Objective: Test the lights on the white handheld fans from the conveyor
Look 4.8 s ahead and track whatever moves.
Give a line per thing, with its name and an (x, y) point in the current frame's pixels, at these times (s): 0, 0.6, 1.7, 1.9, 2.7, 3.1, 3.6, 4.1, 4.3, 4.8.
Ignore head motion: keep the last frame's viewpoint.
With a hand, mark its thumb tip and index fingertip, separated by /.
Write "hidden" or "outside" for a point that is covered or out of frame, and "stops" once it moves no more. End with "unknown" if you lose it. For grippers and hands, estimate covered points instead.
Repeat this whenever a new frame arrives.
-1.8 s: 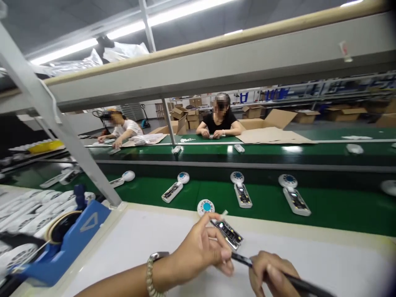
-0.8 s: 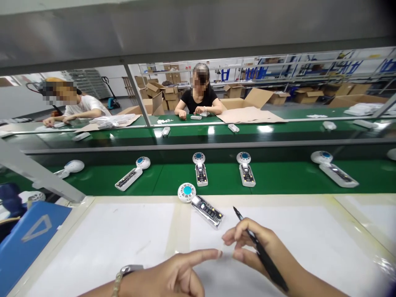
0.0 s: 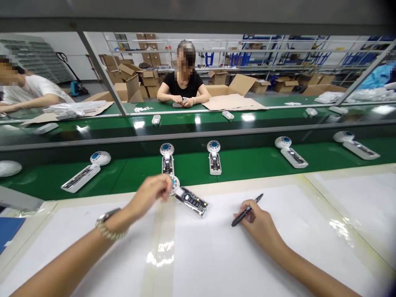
black pen: (247, 210) (251, 211) (258, 202) (282, 203) (267, 205) stops
white handheld fan: (167, 159) (150, 163) (80, 210) stops
white handheld fan: (214, 158) (214, 158) (179, 160) (156, 162) (130, 213) stops
left hand: (169, 185)/(169, 192) (160, 160)/(150, 164) (187, 162)/(175, 164) (166, 166)/(152, 172) (241, 239)/(247, 220) (246, 234)/(246, 214) (249, 234)/(244, 215) stops
right hand: (238, 214)/(242, 213) (248, 217)/(244, 215) (246, 204)/(256, 208) (267, 190)/(263, 199) (241, 196)/(245, 202) (245, 198)/(253, 206) stops

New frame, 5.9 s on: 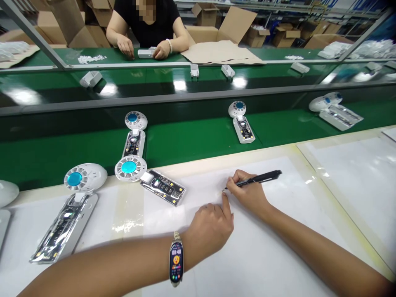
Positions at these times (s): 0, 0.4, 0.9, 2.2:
black pen: (253, 181) (252, 181) (252, 181) (267, 193)
right hand: (229, 179)/(238, 188) (229, 180)/(239, 188) (229, 180)/(238, 189) (249, 177)/(243, 201)

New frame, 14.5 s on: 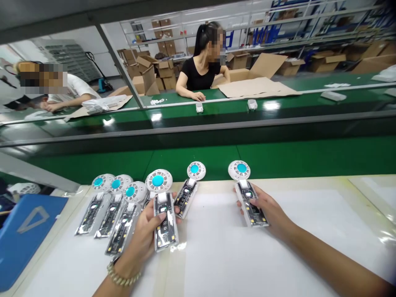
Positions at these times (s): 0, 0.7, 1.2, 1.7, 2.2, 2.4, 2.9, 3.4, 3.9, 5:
white handheld fan: (93, 206) (93, 206) (93, 206) (93, 206) (93, 206) (93, 206) (93, 206) (109, 195) (111, 219) (111, 198)
white handheld fan: (163, 212) (164, 212) (165, 212) (166, 213) (152, 255) (105, 254) (17, 247) (28, 244) stops
white handheld fan: (247, 195) (247, 194) (247, 195) (248, 195) (226, 237) (179, 243) (56, 234) (59, 232) stops
white handheld fan: (188, 190) (188, 190) (188, 190) (188, 190) (188, 190) (188, 190) (188, 190) (185, 191) (219, 188) (230, 178)
left hand: (169, 213)/(171, 195) (172, 220)/(173, 196) (171, 220)/(173, 197) (171, 223)/(174, 197) (141, 215)/(166, 224) (102, 214)/(124, 219) (36, 214)/(35, 207) (114, 198)/(106, 197) (120, 221)/(118, 215) (117, 200)/(119, 191)
right hand: (248, 198)/(240, 185) (249, 203)/(240, 185) (248, 203)/(240, 185) (250, 205)/(240, 186) (220, 206)/(207, 245) (156, 211)/(148, 245) (41, 237)/(40, 232) (176, 195)/(188, 187) (213, 192)/(212, 184) (229, 179)/(227, 168)

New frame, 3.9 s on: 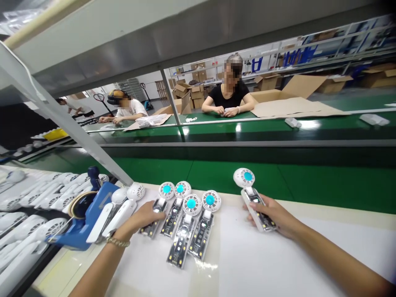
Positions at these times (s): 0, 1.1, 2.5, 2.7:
white handheld fan: (157, 210) (158, 193) stops
white handheld fan: (254, 200) (265, 193) stops
left hand: (164, 214)/(162, 209) (163, 196)/(164, 189) stops
right hand: (249, 203)/(246, 196) (265, 193)/(261, 183) (265, 196)/(263, 185) (265, 198)/(263, 185)

